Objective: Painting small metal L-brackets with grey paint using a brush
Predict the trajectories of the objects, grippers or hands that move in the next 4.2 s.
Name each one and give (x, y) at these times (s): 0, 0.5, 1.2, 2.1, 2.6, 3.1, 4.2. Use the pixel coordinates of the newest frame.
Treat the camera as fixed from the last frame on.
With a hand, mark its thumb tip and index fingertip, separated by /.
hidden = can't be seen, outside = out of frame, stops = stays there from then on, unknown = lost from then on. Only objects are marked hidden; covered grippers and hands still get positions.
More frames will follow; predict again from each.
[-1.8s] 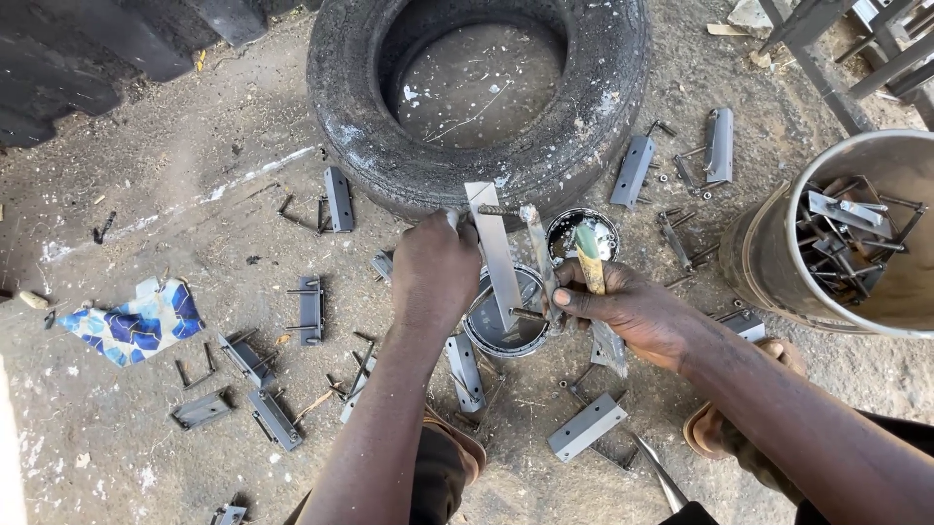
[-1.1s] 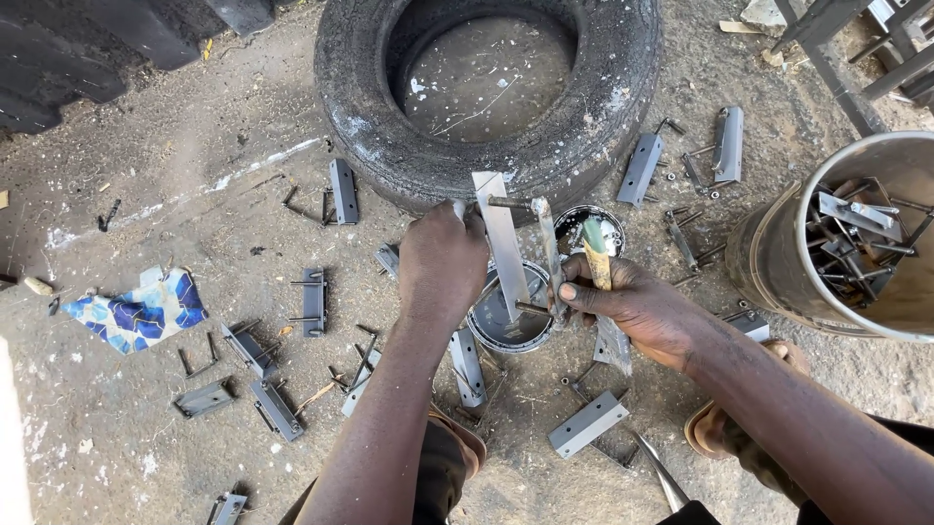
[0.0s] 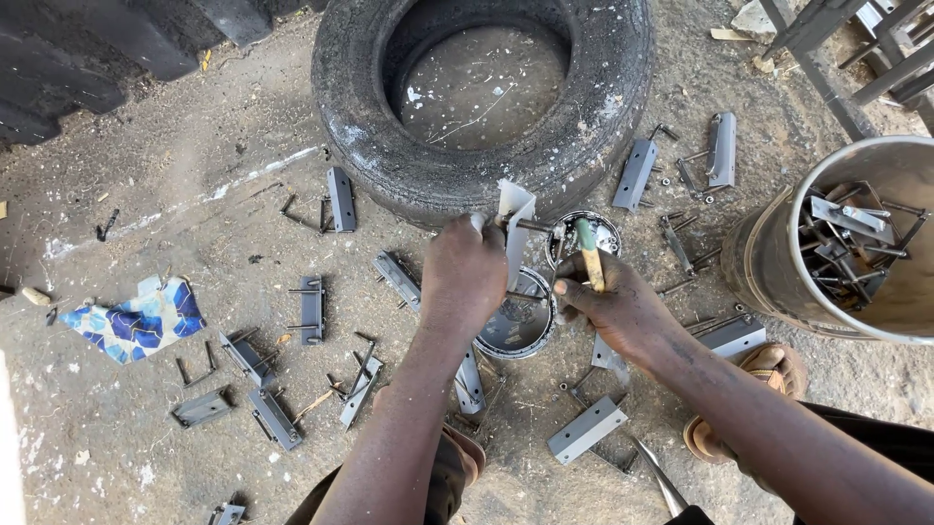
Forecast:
paintbrush with green-tipped wooden handle: (595, 274) (612, 258) (610, 250) (597, 254) (597, 255) (603, 246) (654, 212)
grey L-bracket with U-bolt: (515, 236) (544, 223) (525, 241) (505, 231) (519, 224) (530, 228) (484, 247)
left hand: (495, 234)/(497, 244) (534, 230)/(533, 246) (521, 239)/(508, 252) (501, 233)/(513, 238) (514, 230)/(529, 240) (526, 237)/(538, 246) (484, 243)/(483, 258)
right hand: (557, 286)/(555, 281) (576, 263)/(574, 256) (580, 244)/(573, 237) (562, 280)/(569, 258) (566, 274)/(561, 264) (573, 252)/(564, 245) (615, 231)/(615, 226)

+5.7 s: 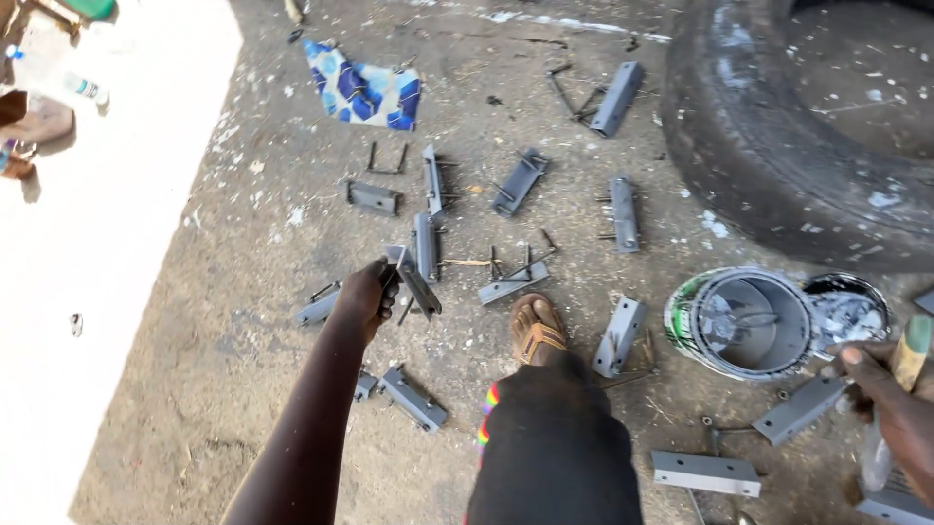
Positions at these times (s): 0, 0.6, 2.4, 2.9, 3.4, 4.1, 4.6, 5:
paintbrush with green-tipped wooden handle: (899, 386) (760, 371) outside hidden hidden outside outside outside
grey L-bracket with U-bolt: (414, 281) (417, 313) hidden hidden hidden hidden hidden hidden
left hand: (384, 258)/(396, 281) (388, 324)/(399, 326) (872, 426)/(834, 405) outside/(926, 367) outside outside outside outside
right hand: (840, 352)/(832, 349) (726, 341)/(711, 351) outside unknown

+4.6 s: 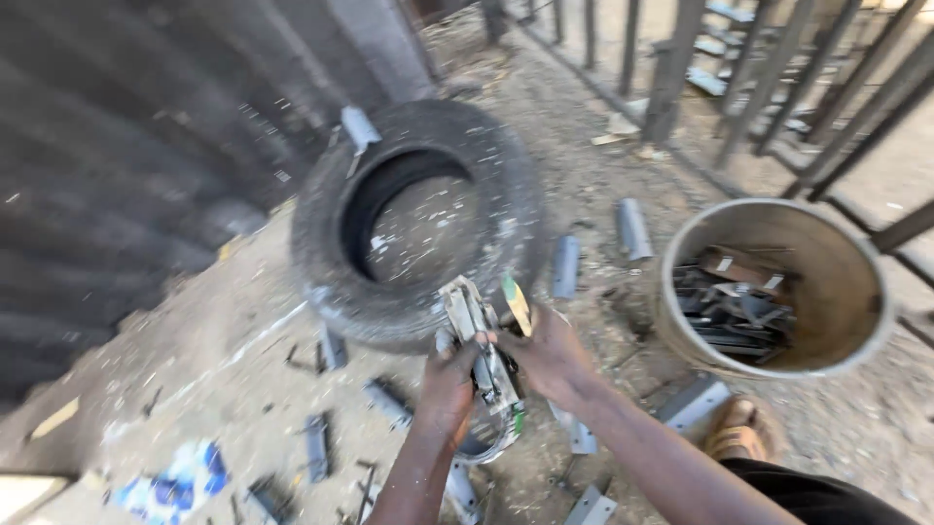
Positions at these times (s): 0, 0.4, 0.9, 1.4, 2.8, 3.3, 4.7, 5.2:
paintbrush with green-tipped wooden handle: (520, 311) (478, 334) (471, 311) (449, 315) (532, 370) (575, 436) (451, 326) (442, 323)
metal L-bracket with holes: (476, 332) (431, 330) (404, 310) (440, 327) (383, 353) (391, 353) (420, 296) (411, 287)
flat metal strip with two bolts: (492, 357) (447, 334) (440, 310) (424, 340) (517, 400) (576, 490) (530, 472) (530, 472)
left hand: (493, 327)/(485, 324) (429, 346)/(429, 331) (385, 327)/(389, 317) (414, 331)/(428, 337) (349, 348)/(364, 342) (356, 340)/(367, 333) (366, 354)/(378, 360) (371, 349)/(375, 345)
right hand: (495, 331)/(505, 323) (444, 365)/(458, 356) (446, 330)/(441, 321) (424, 351)/(445, 350) (510, 385)/(529, 389) (553, 443)/(575, 446) (429, 297)/(428, 296) (421, 294)/(422, 296)

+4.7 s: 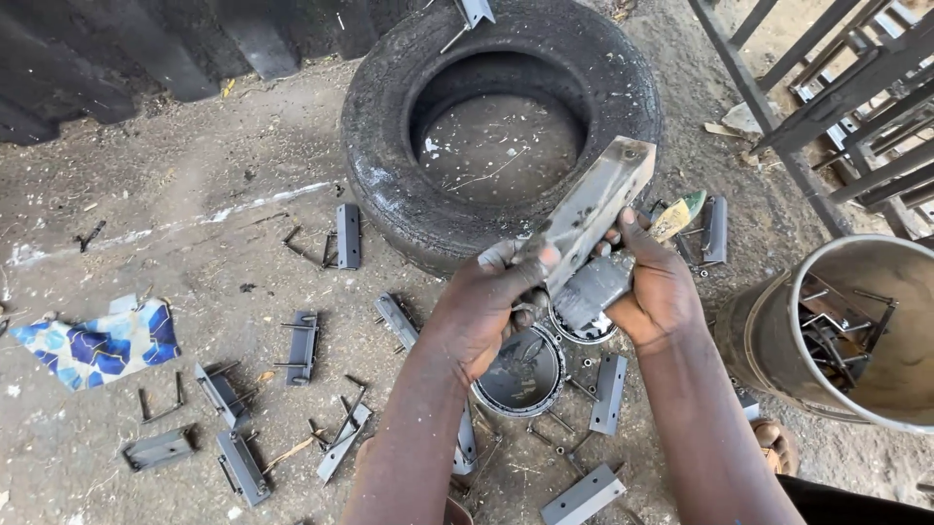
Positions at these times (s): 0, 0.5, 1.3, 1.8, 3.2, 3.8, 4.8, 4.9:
paintbrush with green-tipped wooden handle: (630, 260) (607, 252) (561, 288) (513, 350) (561, 352) (707, 198) (707, 191) (693, 195)
metal L-bracket with holes: (588, 211) (568, 197) (469, 209) (440, 198) (474, 177) (564, 208) (588, 218) (580, 219)
left hand: (551, 257)/(544, 270) (540, 254)/(528, 251) (440, 225)/(454, 225) (408, 222)/(422, 218) (439, 221)/(453, 220) (514, 234)/(529, 238) (521, 237)/(547, 249) (522, 236)/(545, 244)
right hand: (616, 215)/(611, 215) (594, 209)/(591, 212) (554, 265)/(535, 303) (501, 366)/(517, 365) (565, 342)/(557, 355) (705, 198)/(682, 192) (692, 192)/(685, 173) (683, 196)/(679, 180)

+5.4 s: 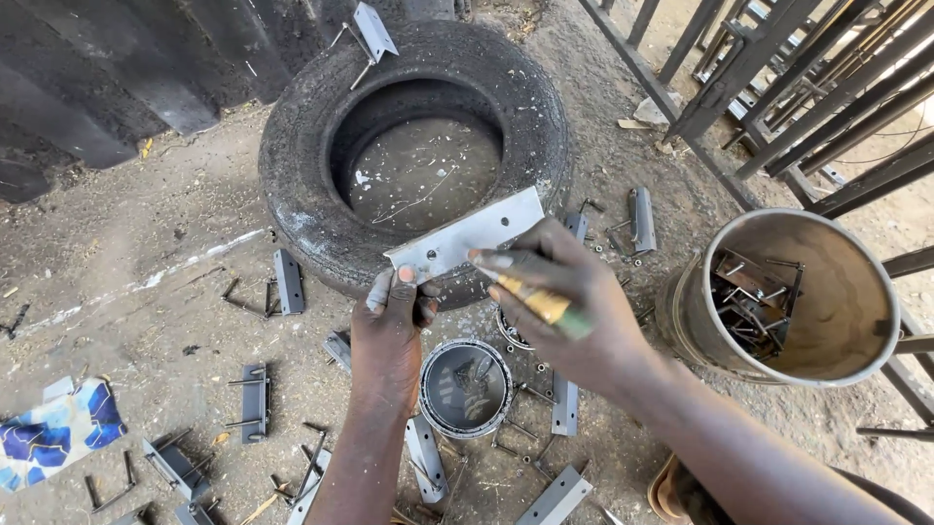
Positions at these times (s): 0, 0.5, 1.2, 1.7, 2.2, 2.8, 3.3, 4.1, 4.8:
paintbrush with green-tipped wooden handle: (528, 292) (552, 277) (602, 205) (604, 206) (581, 234) (645, 213) (619, 218) (630, 212) (589, 217)
metal L-bracket with holes: (467, 236) (470, 239) (524, 268) (525, 261) (512, 267) (513, 265) (504, 260) (491, 249) (527, 270)
left hand: (407, 271)/(426, 268) (405, 272)/(428, 277) (454, 307)/(455, 281) (471, 305)/(486, 292) (477, 300)/(486, 294) (451, 302)/(463, 303) (447, 302)/(457, 302) (425, 289)/(446, 268) (474, 313)/(479, 295)
right hand: (513, 278)/(511, 258) (545, 256)/(544, 241) (592, 199)/(595, 194) (577, 209)/(571, 195) (561, 235)/(551, 210) (611, 224)/(618, 224) (594, 220)/(593, 232) (613, 206)/(611, 209) (563, 227)/(554, 210)

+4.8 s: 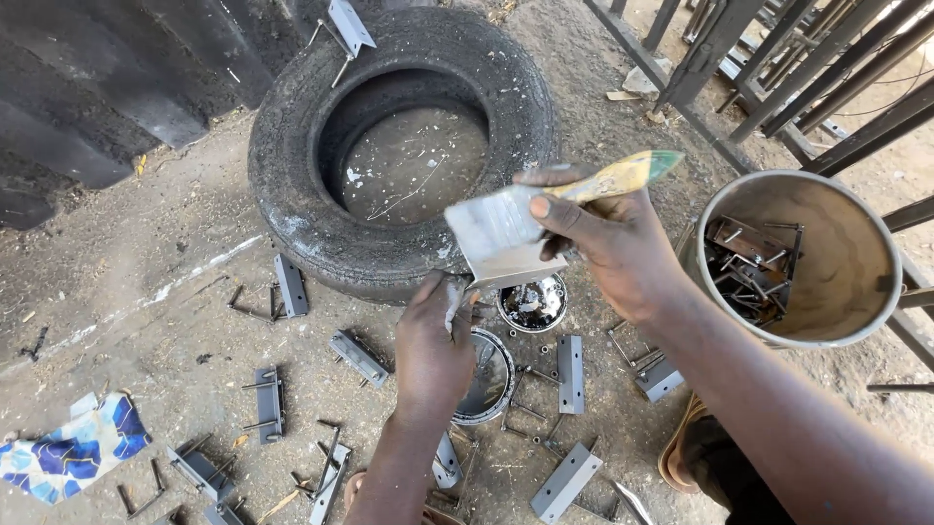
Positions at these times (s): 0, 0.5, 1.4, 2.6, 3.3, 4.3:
paintbrush with green-tipped wooden handle: (562, 198) (567, 196) (471, 359) (542, 220) (549, 221) (515, 221)
metal L-bracket with holes: (511, 255) (524, 265) (379, 240) (446, 264) (461, 262) (432, 263)
left hand: (462, 302)/(466, 285) (466, 303)/(478, 289) (340, 276)/(341, 251) (389, 294)/(390, 275) (405, 283)/(411, 271) (377, 284)/(383, 274)
right hand: (536, 211)/(528, 193) (539, 218)/(524, 191) (461, 379)/(482, 382) (540, 224)/(531, 220) (534, 219)/(540, 216) (496, 237)/(489, 210)

